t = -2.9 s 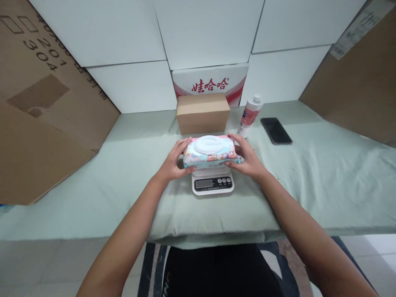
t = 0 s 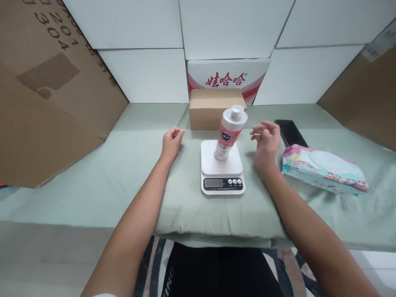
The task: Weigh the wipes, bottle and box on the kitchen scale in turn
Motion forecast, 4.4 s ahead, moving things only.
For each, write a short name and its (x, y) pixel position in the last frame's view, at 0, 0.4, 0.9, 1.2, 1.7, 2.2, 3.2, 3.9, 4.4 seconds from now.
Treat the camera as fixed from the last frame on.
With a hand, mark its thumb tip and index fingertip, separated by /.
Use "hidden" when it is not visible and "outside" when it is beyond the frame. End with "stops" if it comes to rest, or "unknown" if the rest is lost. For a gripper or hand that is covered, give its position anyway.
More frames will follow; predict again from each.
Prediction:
white bottle with pink label: (228, 135) (228, 135) (228, 135) (228, 134) (280, 117) (283, 118) stops
small plain brown cardboard box: (215, 108) (215, 108) (215, 108) (215, 108) (215, 108) (215, 108) (215, 108) (219, 115) (223, 115)
left hand: (184, 131)/(183, 134) (183, 129)/(179, 140) (186, 132)/(179, 142) (186, 132)/(179, 142) (186, 132)/(181, 142) (187, 133)/(183, 141) (198, 136)/(190, 117) (193, 132)/(192, 121) (185, 123)/(185, 122)
right hand: (258, 131)/(255, 123) (254, 136)/(257, 140) (243, 142)/(238, 142) (219, 153)/(224, 143) (260, 128)/(272, 123) (263, 133)/(287, 120) (239, 132)/(245, 115) unknown

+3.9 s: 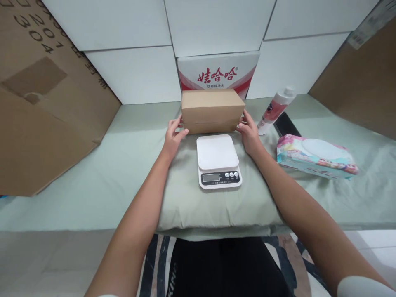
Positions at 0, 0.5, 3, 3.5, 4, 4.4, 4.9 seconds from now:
white bottle with pink label: (275, 111) (275, 111) (275, 111) (275, 111) (275, 111) (275, 111) (266, 104)
small plain brown cardboard box: (212, 111) (215, 110) (218, 105) (205, 110) (205, 106) stops
left hand: (187, 129)/(186, 118) (178, 120)/(179, 120) (172, 122)/(181, 118) unknown

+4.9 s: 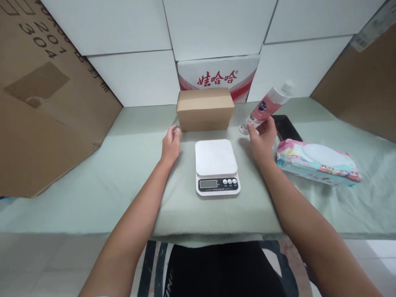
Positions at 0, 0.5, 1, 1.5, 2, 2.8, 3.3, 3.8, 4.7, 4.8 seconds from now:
colorful wet wipes pack: (318, 163) (318, 163) (318, 163) (318, 163) (318, 163) (318, 163) (319, 163) (220, 146) (219, 150) (219, 149)
white bottle with pink label: (265, 108) (217, 135) (218, 135) (218, 135) (257, 111) (266, 115) stops
left hand: (179, 128)/(179, 126) (177, 128)/(179, 126) (180, 133)/(181, 137) (184, 136)/(181, 144) (184, 135)/(181, 144) (237, 148)/(229, 147) (295, 174)/(296, 135) (204, 164)/(194, 127) (203, 170)/(196, 134) (202, 169)/(194, 134)
right hand: (246, 125)/(255, 118) (212, 155)/(212, 138) (250, 133)/(251, 133) (236, 137)/(231, 135) (239, 127)/(247, 122) (326, 154)/(369, 127) (319, 179)/(336, 149) (232, 163)/(240, 124) (244, 155)/(240, 130) (253, 149)/(244, 130)

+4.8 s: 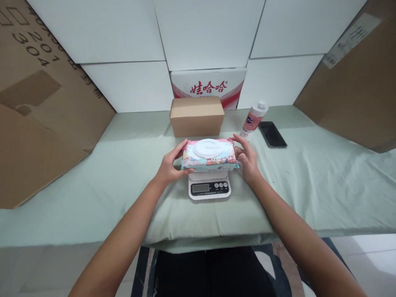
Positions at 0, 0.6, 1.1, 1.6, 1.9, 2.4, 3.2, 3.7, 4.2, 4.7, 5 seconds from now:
colorful wet wipes pack: (209, 154) (209, 154) (209, 155) (210, 155) (209, 155) (209, 154) (209, 154) (209, 154) (208, 154) (259, 157) (295, 164)
left hand: (194, 174)/(186, 140) (191, 173)/(185, 139) (191, 172)/(186, 140) (191, 171)/(187, 140) (192, 171)/(187, 140) (194, 172)/(187, 139) (195, 170)/(186, 141) (198, 173)/(190, 143) (197, 173)/(191, 145) (239, 182)/(230, 143) (275, 174)/(271, 149)
right hand: (240, 154)/(232, 136) (237, 149)/(230, 138) (236, 149)/(229, 140) (234, 149)/(228, 141) (234, 149)/(229, 142) (235, 164)/(228, 140) (226, 167)/(225, 142) (226, 167)/(225, 144) (224, 168)/(226, 145) (275, 171)/(278, 148) (304, 176)/(312, 156)

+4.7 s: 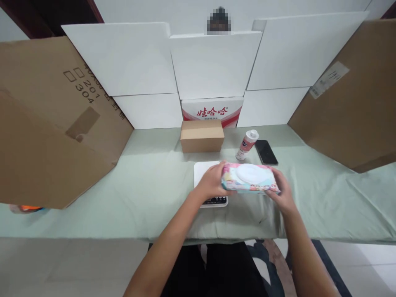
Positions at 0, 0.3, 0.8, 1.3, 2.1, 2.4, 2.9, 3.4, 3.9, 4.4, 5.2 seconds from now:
colorful wet wipes pack: (249, 177) (280, 182) (275, 180) stops
white bottle with pink label: (246, 145) (246, 145) (246, 145) (248, 144) (214, 163) (214, 163) (214, 163) (233, 149) (255, 144) (252, 145) (252, 145)
small plain brown cardboard box: (202, 135) (202, 135) (202, 135) (202, 135) (202, 135) (202, 135) (202, 135) (202, 135) (202, 135) (203, 135) (214, 162)
left hand: (234, 195)/(229, 163) (265, 189)/(263, 167) (184, 161)/(184, 160) (184, 163)/(184, 165) (185, 164)/(185, 166) (184, 164)/(184, 166) (184, 164)/(184, 167) (184, 164)/(183, 167) (183, 164)/(182, 166) (186, 148)/(182, 140) (187, 190)/(183, 175)
right hand: (262, 188)/(267, 169) (288, 192)/(297, 175) (268, 172)/(276, 160) (237, 154)/(244, 150) (210, 177)/(215, 170) (234, 153)/(236, 162) (221, 168)/(219, 167) (222, 159)/(228, 156) (246, 150)/(258, 144) (221, 143)/(226, 133) (235, 184)/(247, 166)

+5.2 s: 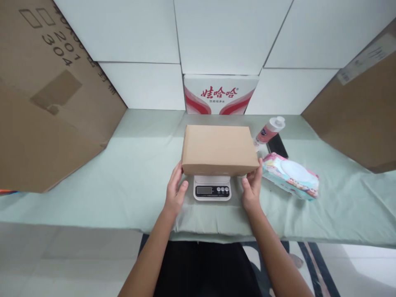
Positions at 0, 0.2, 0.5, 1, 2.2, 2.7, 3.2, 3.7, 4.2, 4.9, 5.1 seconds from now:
white bottle with pink label: (267, 133) (267, 133) (267, 133) (267, 133) (267, 133) (267, 133) (248, 137) (231, 140) (215, 151) stops
small plain brown cardboard box: (219, 151) (219, 151) (219, 151) (219, 151) (211, 121) stops
left hand: (186, 181)/(182, 163) (186, 183)/(182, 164) (182, 184)/(171, 162) (172, 181)/(165, 161) (181, 142)/(180, 129) (186, 132)/(187, 127) (177, 131)/(176, 125) (177, 131)/(177, 125) (176, 131)/(177, 125) (174, 130)/(176, 125) (173, 130)/(176, 125)
right hand: (242, 177)/(257, 158) (241, 179)/(256, 159) (249, 179)/(266, 159) (263, 178)/(271, 161) (238, 146)/(248, 125) (232, 138)/(233, 127) unknown

